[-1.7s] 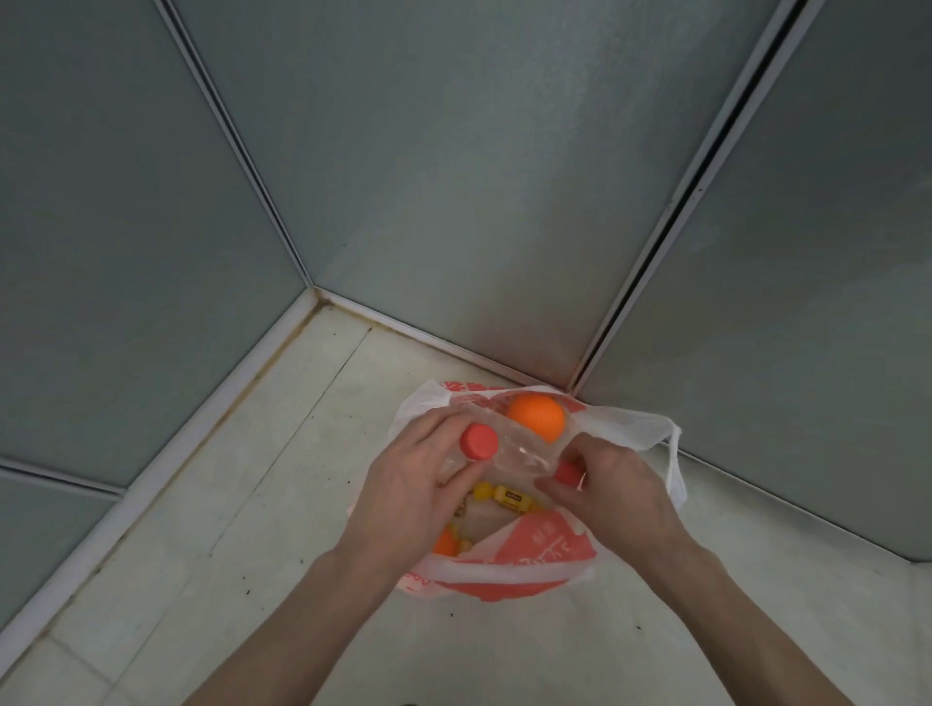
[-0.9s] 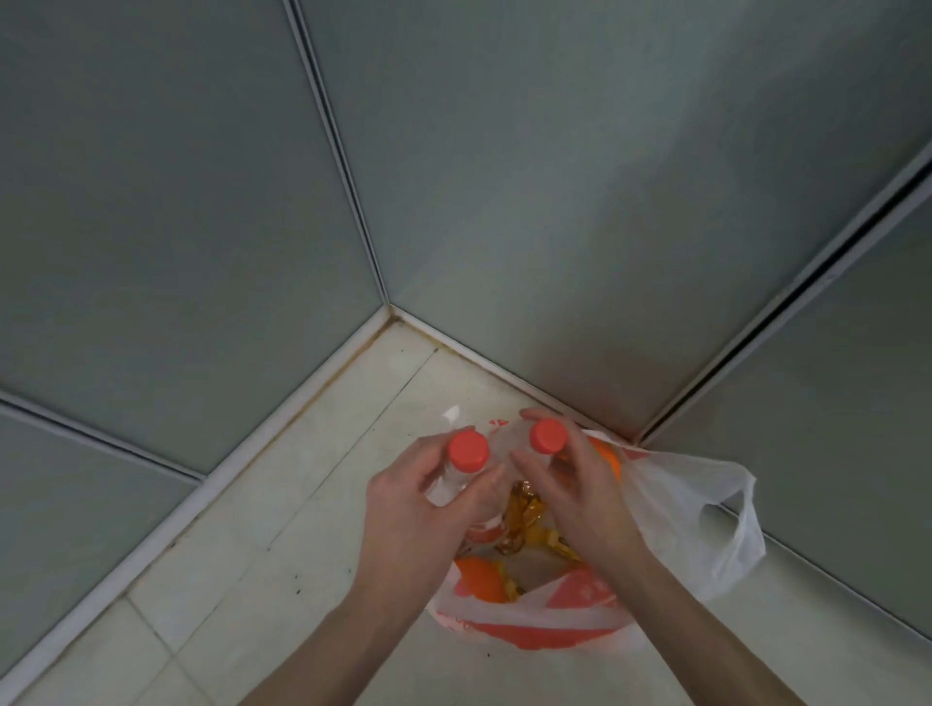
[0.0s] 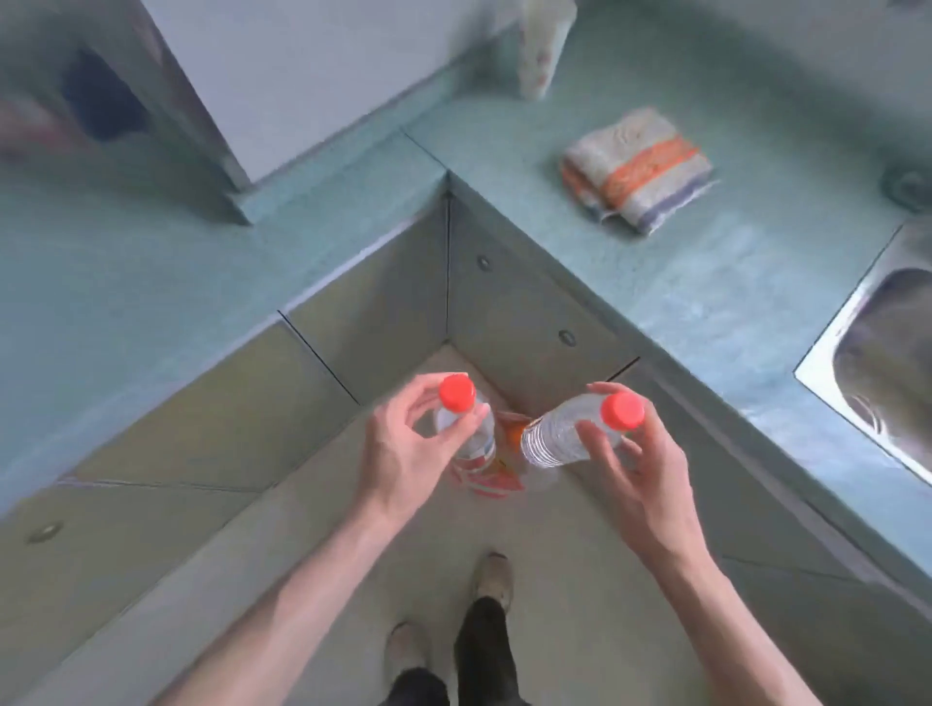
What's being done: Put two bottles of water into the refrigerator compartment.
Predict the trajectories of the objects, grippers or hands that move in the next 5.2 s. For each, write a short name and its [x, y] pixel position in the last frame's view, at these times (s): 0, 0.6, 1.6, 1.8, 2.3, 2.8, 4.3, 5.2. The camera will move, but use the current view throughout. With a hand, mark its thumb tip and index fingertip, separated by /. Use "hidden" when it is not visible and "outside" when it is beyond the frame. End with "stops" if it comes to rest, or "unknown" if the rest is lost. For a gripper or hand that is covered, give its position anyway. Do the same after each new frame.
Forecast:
water bottle with red label: [467, 431] [55, 534] hidden hidden hidden hidden hidden hidden
clear unlabeled water bottle: [575, 429] [627, 486] hidden hidden hidden hidden hidden hidden

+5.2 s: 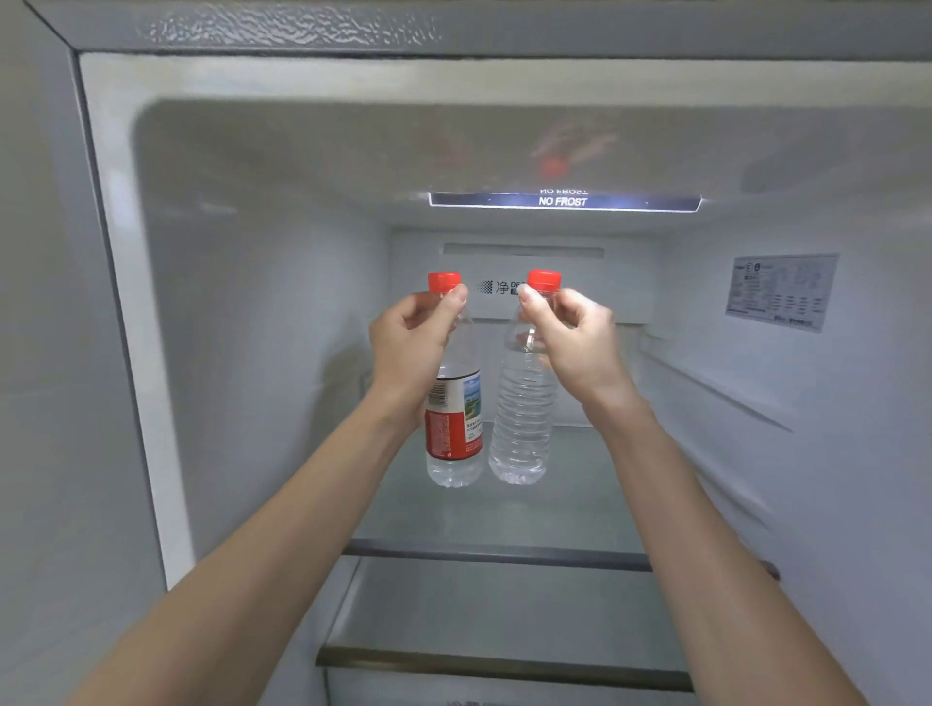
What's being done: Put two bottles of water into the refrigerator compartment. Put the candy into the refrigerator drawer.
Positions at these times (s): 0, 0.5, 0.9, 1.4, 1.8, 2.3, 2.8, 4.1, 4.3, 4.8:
clear unlabeled water bottle: [527, 386] [504, 391] [503, 392] [508, 386] [508, 386] [508, 386] [508, 386] hidden hidden hidden
left hand: [463, 291]/[462, 308] [452, 304]/[451, 317] [462, 306]/[450, 310] [438, 413]/[394, 375] [460, 529]/[450, 482] outside/[606, 645] unknown
right hand: [521, 288]/[521, 319] [492, 309]/[496, 336] [502, 304]/[508, 306] [539, 393]/[566, 363] [579, 557]/[611, 508] outside unknown

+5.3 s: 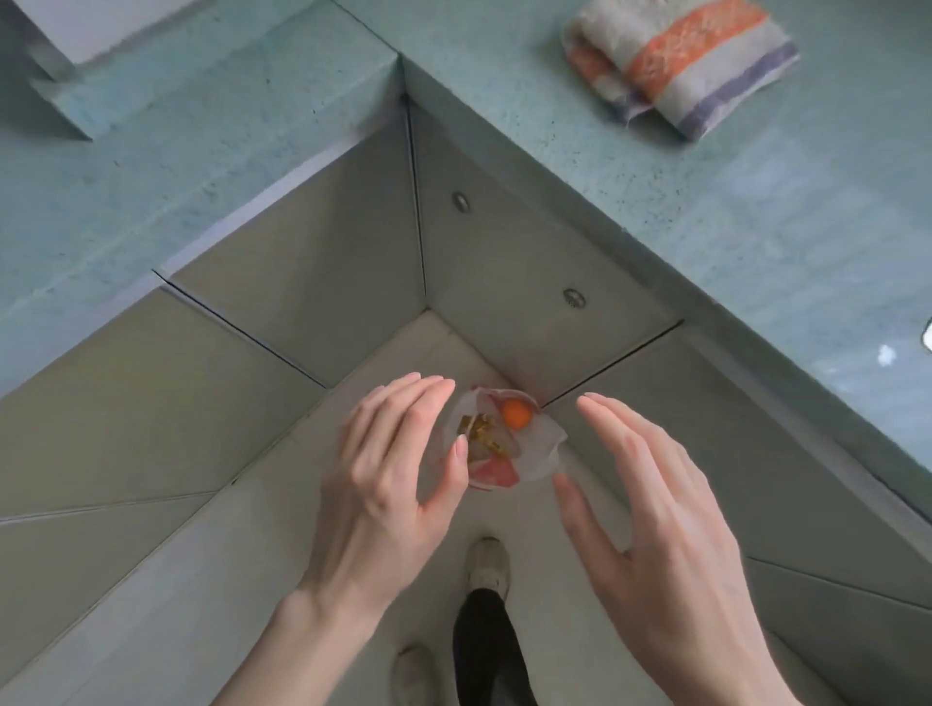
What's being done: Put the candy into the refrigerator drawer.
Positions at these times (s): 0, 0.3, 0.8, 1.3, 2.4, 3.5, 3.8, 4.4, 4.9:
left hand: [450, 433]/[443, 385] [454, 447]/[449, 419] [475, 429]/[477, 415] [485, 435]/[493, 430] [469, 415]/[469, 396] [472, 424]/[471, 413] [486, 425]/[478, 419] [476, 424]/[480, 417] [484, 422]/[479, 418]
right hand: [564, 480]/[580, 408] [528, 461]/[535, 418] [505, 443]/[509, 420] [497, 435]/[502, 414] [496, 443]/[493, 428] [498, 435]/[503, 430] [497, 433]/[502, 428] [508, 438]/[517, 434] [499, 436]/[507, 430]

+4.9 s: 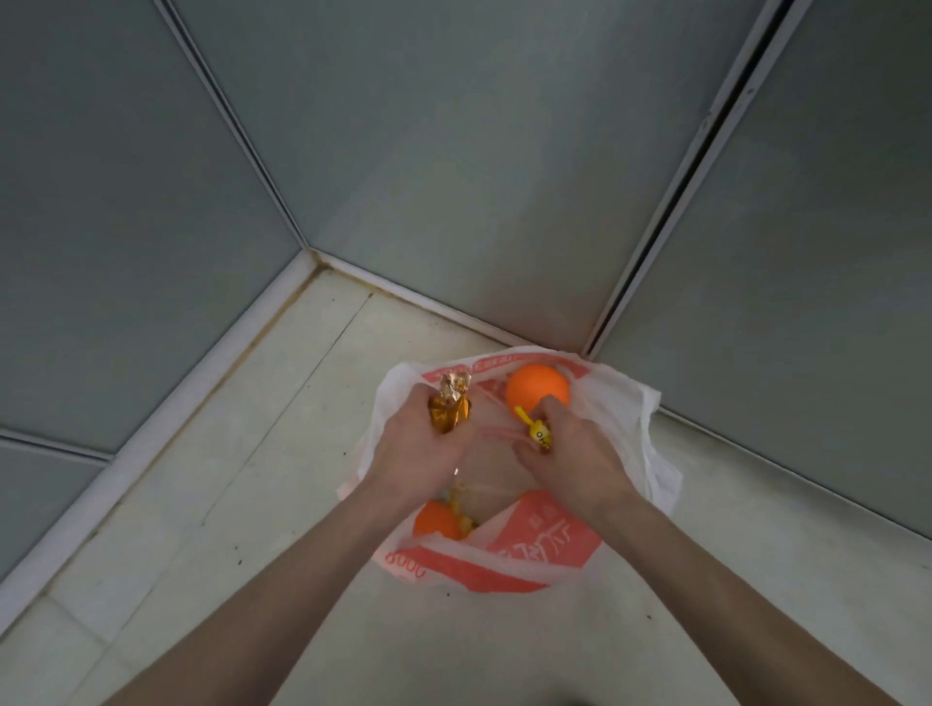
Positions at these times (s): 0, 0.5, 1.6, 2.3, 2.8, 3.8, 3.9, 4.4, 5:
bunch of gold-wrapped candies: [450, 403] [426, 425] [411, 421] [407, 427] [399, 427] hidden hidden hidden hidden
bunch of yellow and blue wrapped candies: [536, 429] [471, 481] [496, 472] [421, 509] [478, 490] hidden hidden hidden hidden
left hand: [473, 415]/[459, 410] [444, 447]/[443, 425] [440, 418]/[434, 414] [437, 425]/[431, 419] [433, 427]/[426, 423] unknown
right hand: [518, 440]/[531, 423] [464, 484]/[484, 481] [465, 428]/[481, 435] [467, 502]/[456, 488] [459, 437]/[458, 459] unknown

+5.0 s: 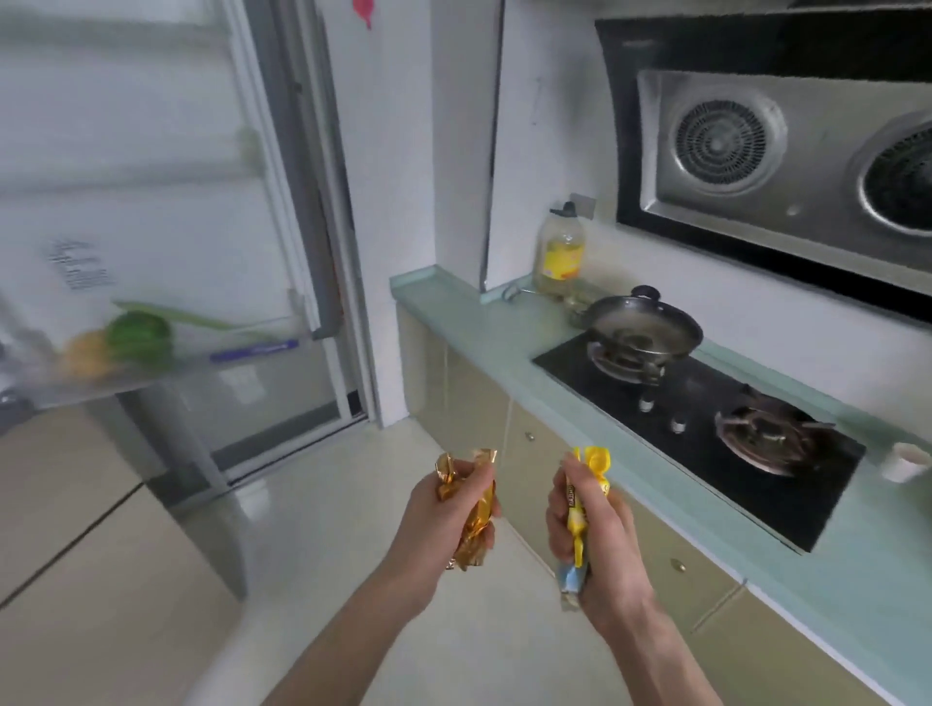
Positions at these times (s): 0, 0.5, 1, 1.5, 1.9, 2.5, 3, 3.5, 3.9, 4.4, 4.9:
bunch of gold-wrapped candies: [469, 505] [146, 435] outside outside outside outside outside outside outside outside outside
bunch of yellow and blue wrapped candies: [580, 520] [235, 397] [15, 340] outside outside outside outside outside outside outside outside
left hand: [492, 463]/[494, 492] [148, 396]/[162, 408] outside outside outside outside outside outside outside outside outside
right hand: [563, 460]/[560, 496] [211, 347]/[217, 377] outside outside outside outside outside outside outside outside outside

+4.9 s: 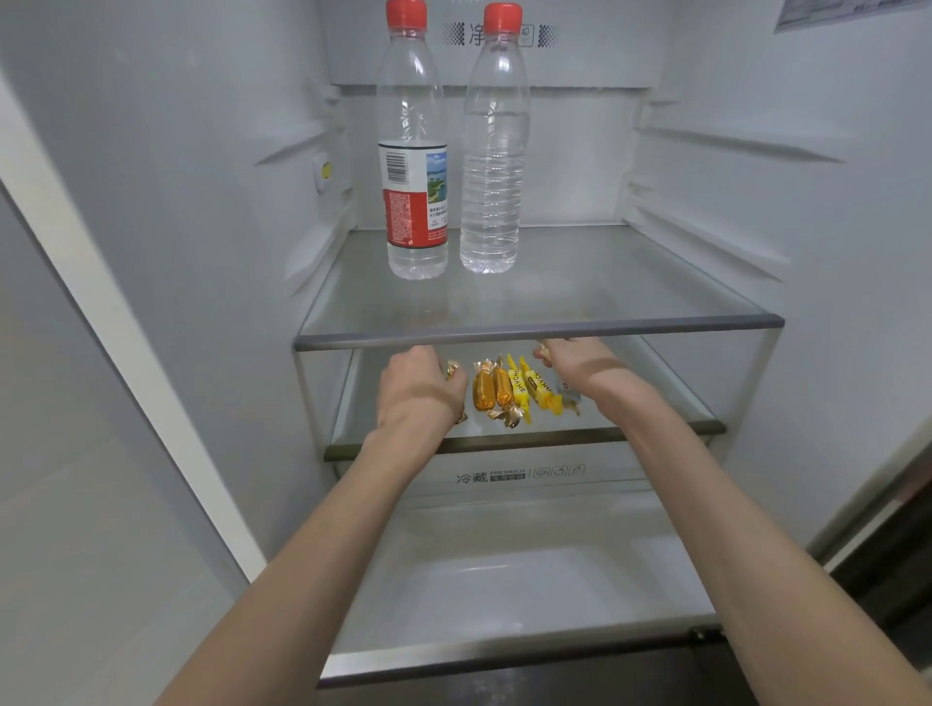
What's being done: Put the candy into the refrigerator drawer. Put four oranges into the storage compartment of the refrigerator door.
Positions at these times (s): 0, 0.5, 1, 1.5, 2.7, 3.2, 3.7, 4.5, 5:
left hand: [451, 361]/[438, 386] [446, 358]/[433, 368] [473, 416]/[453, 390] [524, 535]/[493, 478] unknown
right hand: [545, 338]/[542, 356] [547, 326]/[547, 331] [571, 413]/[585, 393] [643, 551]/[662, 478] unknown

